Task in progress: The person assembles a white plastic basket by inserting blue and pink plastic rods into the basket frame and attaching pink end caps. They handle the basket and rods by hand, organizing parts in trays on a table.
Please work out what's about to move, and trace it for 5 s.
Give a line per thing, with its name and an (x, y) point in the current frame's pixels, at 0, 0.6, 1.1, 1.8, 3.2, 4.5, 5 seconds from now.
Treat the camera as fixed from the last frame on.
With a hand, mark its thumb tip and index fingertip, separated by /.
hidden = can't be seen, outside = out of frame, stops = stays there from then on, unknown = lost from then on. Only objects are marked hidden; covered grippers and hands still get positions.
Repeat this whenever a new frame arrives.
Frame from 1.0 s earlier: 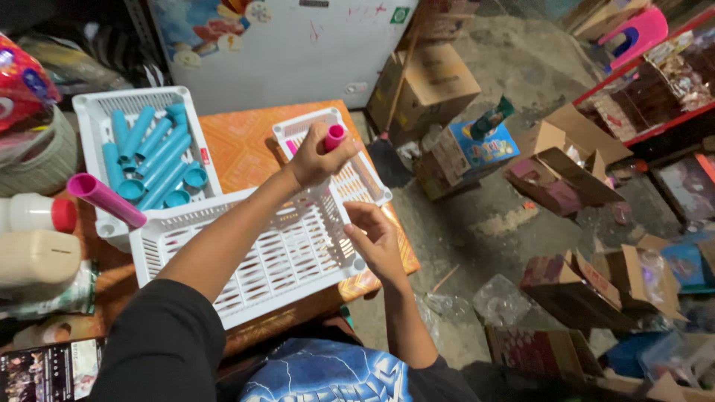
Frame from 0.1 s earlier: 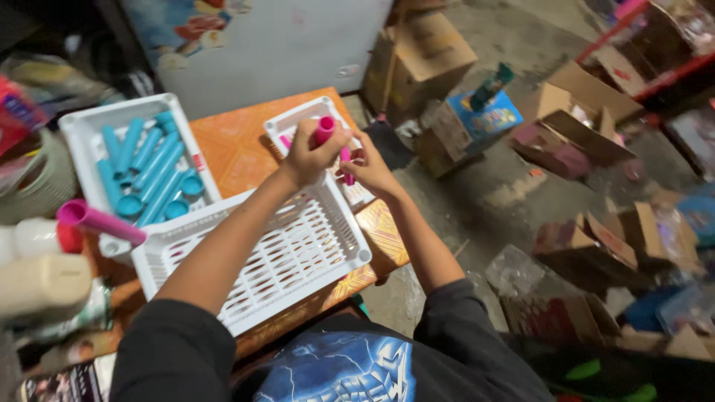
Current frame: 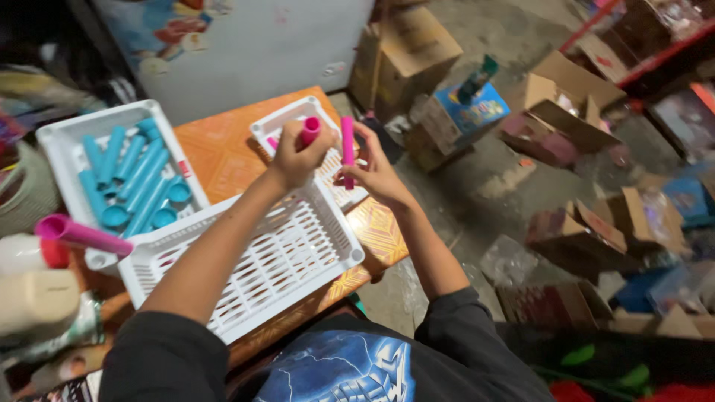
pink plastic rod: (347, 152) (405, 203) (390, 239) (385, 245) (384, 240) (354, 253) (354, 253)
pink plastic rod: (274, 144) (274, 144) (274, 144) (274, 144) (274, 144) (274, 144) (282, 156)
left hand: (334, 132)/(319, 153) (288, 191)/(298, 156) (278, 196)/(298, 163) (276, 196)/(296, 164) (279, 196)/(299, 165) (265, 205)/(282, 173) (258, 206)/(276, 173)
right hand: (343, 171)/(352, 126) (387, 230)/(434, 165) (370, 258)/(408, 229) (380, 259)/(407, 236) (411, 216)/(394, 243) (310, 163)/(309, 153) (305, 171)/(308, 169)

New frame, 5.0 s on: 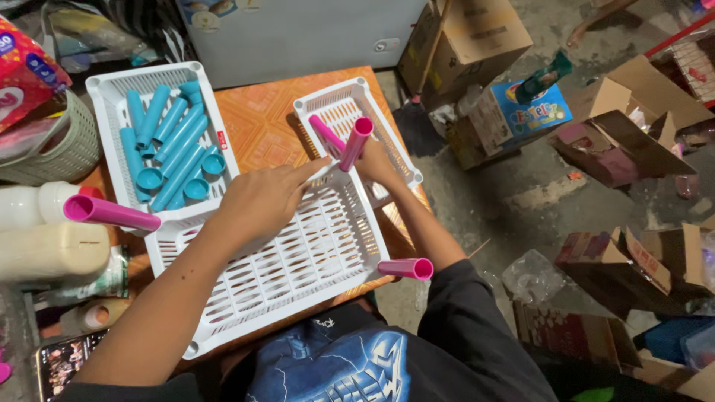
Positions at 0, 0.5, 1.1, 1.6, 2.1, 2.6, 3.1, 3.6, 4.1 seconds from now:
pink plastic rod: (331, 137) (485, 118) outside (82, 370) (117, 355) (121, 359) (103, 366) stops
left hand: (304, 188)/(326, 157) (321, 204)/(331, 162) outside (59, 360)/(124, 359) (121, 348)/(163, 350) (121, 362)/(174, 344) outside/(98, 327) outside/(90, 350) outside/(26, 398)
right hand: (347, 154)/(350, 152) (470, 175)/(473, 152) (281, 329)/(267, 301) (267, 315)/(247, 302) (264, 313)/(241, 296) (256, 313)/(231, 302) (439, 162)/(439, 146) (395, 119)/(410, 99) (406, 112)/(411, 103)

